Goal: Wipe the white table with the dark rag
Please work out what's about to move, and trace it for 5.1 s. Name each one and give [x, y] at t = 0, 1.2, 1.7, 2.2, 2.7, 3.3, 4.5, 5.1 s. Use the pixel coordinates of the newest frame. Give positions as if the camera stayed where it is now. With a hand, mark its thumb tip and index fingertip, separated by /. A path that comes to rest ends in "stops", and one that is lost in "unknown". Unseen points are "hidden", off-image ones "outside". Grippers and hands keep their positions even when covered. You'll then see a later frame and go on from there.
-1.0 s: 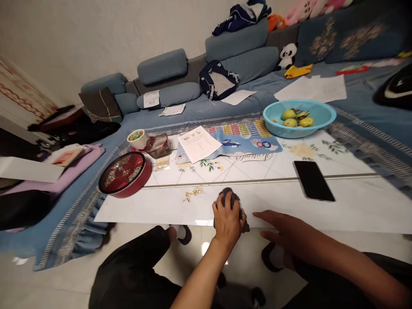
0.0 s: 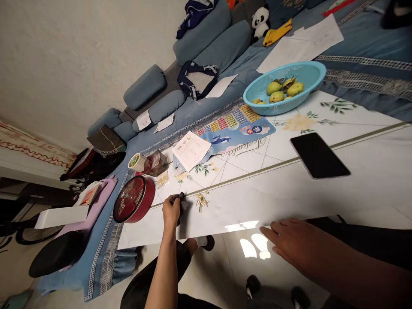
dark rag: hidden [197, 192] [198, 205] [210, 217] [218, 197] [227, 177] [232, 204] [228, 188]
right hand: [272, 244]/[265, 236] [285, 248]/[273, 243] [296, 255]/[271, 238] [300, 257]/[275, 238] [303, 255]/[280, 239] [303, 253]/[285, 240] [312, 255]/[293, 240] [308, 251]/[289, 241]

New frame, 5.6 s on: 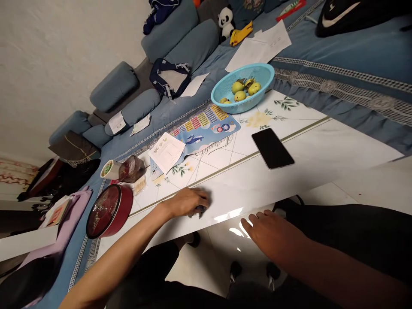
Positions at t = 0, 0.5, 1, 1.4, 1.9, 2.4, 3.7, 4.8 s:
dark rag: [201, 204] [186, 193] [172, 192] [144, 198] [157, 202] hidden [204, 216] [208, 171]
small pile of seed shells: [155, 215] [155, 215] [155, 215] [155, 215] [155, 215] hidden [194, 181] [194, 181]
left hand: [201, 209]/[207, 213] [184, 193]/[192, 193] [169, 194]/[176, 193] [144, 203]/[150, 198] [155, 202]/[158, 198] unknown
right hand: [258, 233]/[251, 227] [260, 228]/[248, 229] [256, 231]/[243, 230] [255, 230]/[239, 227] unknown

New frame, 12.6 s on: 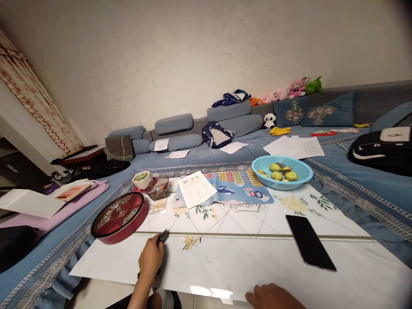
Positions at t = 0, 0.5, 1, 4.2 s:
dark rag: [162, 240] [176, 223] [191, 229] outside
left hand: [157, 242]/[159, 235] [175, 224]/[177, 218] [190, 230]/[197, 223] [220, 225]/[224, 223]

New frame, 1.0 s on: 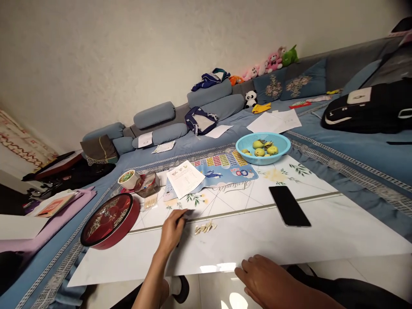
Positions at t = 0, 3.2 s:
dark rag: [183, 218] outside
left hand: [182, 219]/[188, 212] [211, 208]/[215, 206]
right hand: [248, 286]/[242, 280] outside

